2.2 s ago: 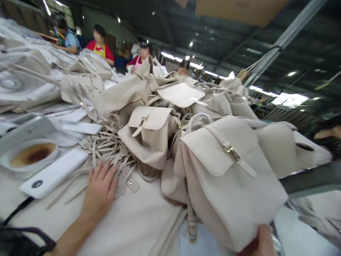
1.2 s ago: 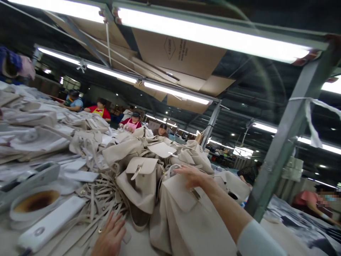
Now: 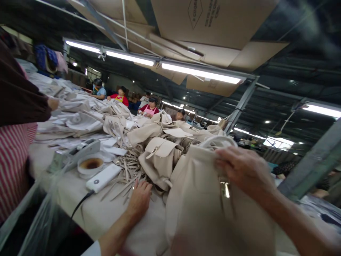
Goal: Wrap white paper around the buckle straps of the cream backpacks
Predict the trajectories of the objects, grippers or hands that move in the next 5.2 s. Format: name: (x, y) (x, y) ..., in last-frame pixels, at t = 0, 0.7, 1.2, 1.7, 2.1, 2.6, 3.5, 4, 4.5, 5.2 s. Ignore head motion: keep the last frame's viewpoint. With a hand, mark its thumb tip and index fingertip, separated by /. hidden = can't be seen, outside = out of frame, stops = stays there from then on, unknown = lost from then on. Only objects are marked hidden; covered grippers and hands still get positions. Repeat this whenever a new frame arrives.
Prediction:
cream backpack with gold buckle: (218, 206) (247, 124) (219, 172) (182, 199) (179, 201) (182, 196) (195, 192) (194, 187) (190, 187) (211, 202)
cream leather tag with strap and gold clasp: hidden hidden hidden hidden hidden (140, 183) (200, 175) (198, 158) (192, 158) (197, 165)
left hand: (146, 193)/(153, 189) (183, 210)/(196, 193) unknown
right hand: (220, 158)/(215, 157) (282, 84)/(284, 78) (246, 140)/(241, 137) (200, 174)/(194, 172) (191, 173)/(188, 165) (188, 204)/(175, 194) (203, 178)/(191, 183) (192, 159)/(193, 156) (192, 157)/(194, 158) (198, 179)/(193, 180)

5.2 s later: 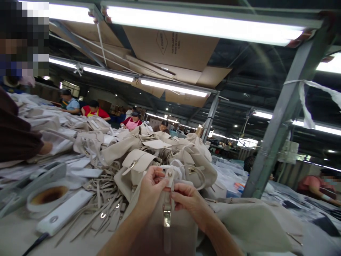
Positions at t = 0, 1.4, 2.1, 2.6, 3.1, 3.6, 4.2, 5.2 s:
cream leather tag with strap and gold clasp: (168, 178) (169, 179) (167, 179) (168, 182) (166, 186) (166, 188) (169, 195) (155, 203)
left hand: (168, 180)/(164, 174) (164, 187)/(164, 188) (168, 195)/(166, 184) (165, 191)/(165, 196) (164, 184)/(164, 190) (165, 185)/(165, 189) (169, 185)/(170, 194) (162, 192)/(161, 195)
right hand: (169, 193)/(165, 194) (172, 188)/(171, 189) (168, 188)/(170, 190) (171, 190)/(173, 192) (159, 196)/(163, 202) (161, 197)/(167, 208) unknown

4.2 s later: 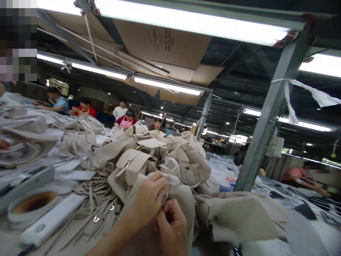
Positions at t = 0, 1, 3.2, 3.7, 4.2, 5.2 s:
slouched cream backpack: hidden (200, 214) (200, 214) (200, 214) (182, 194) (179, 185)
cream leather tag with strap and gold clasp: (164, 195) (148, 204) hidden (133, 171) stops
left hand: (164, 185)/(165, 194) (158, 192)/(157, 195) unknown

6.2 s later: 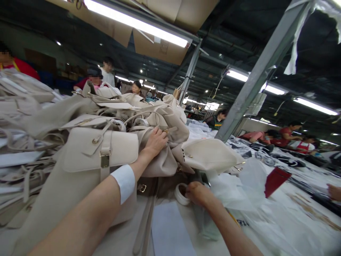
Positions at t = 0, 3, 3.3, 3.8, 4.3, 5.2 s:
slouched cream backpack: (157, 153) (156, 180) stops
cream leather tag with strap and gold clasp: (93, 144) (84, 151) (99, 150) (97, 155) stops
left hand: (165, 140)/(165, 141) (74, 153)/(78, 140) (97, 151)/(97, 149) (97, 156)/(93, 160) (93, 156)/(89, 161) (91, 157)/(87, 162)

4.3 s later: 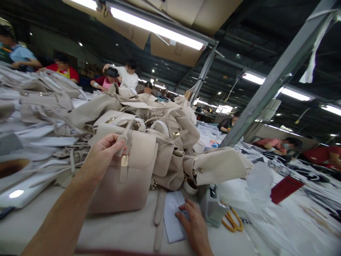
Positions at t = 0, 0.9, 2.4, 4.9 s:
cream leather tag with strap and gold clasp: (122, 144) (121, 144) (133, 143) (114, 153)
white paper sheet: (176, 215) (181, 212) (130, 182) (92, 153)
left hand: (130, 140)/(124, 144) (129, 140)/(123, 145) (136, 148)/(126, 157) (112, 147)/(106, 162)
right hand: (180, 211)/(179, 209) (189, 204)/(187, 208) (132, 206)/(162, 176) (113, 145)/(113, 148)

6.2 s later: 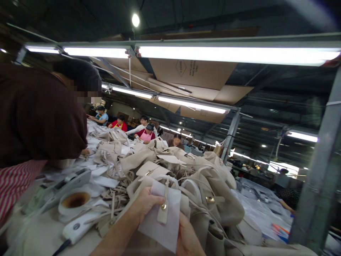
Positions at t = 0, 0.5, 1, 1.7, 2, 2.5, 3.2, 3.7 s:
cream leather tag with strap and gold clasp: (163, 210) (162, 202) hidden hidden hidden hidden hidden hidden
white paper sheet: (161, 215) (159, 211) (157, 208) (164, 208) (158, 211) (154, 207) (162, 196) (157, 214)
left hand: (166, 202)/(166, 198) (166, 194)/(163, 197) (165, 190)/(163, 195) (163, 212)/(170, 202) (163, 209)/(163, 198) (158, 203)/(157, 204) (156, 203)/(165, 195) (162, 194)/(158, 199)
right hand: (170, 206)/(163, 209) (166, 201)/(162, 209) (166, 185)/(167, 189) (170, 191)/(170, 190) (167, 189)/(168, 192) (168, 189)/(166, 189) (170, 186)/(167, 187) (166, 189)/(169, 185)

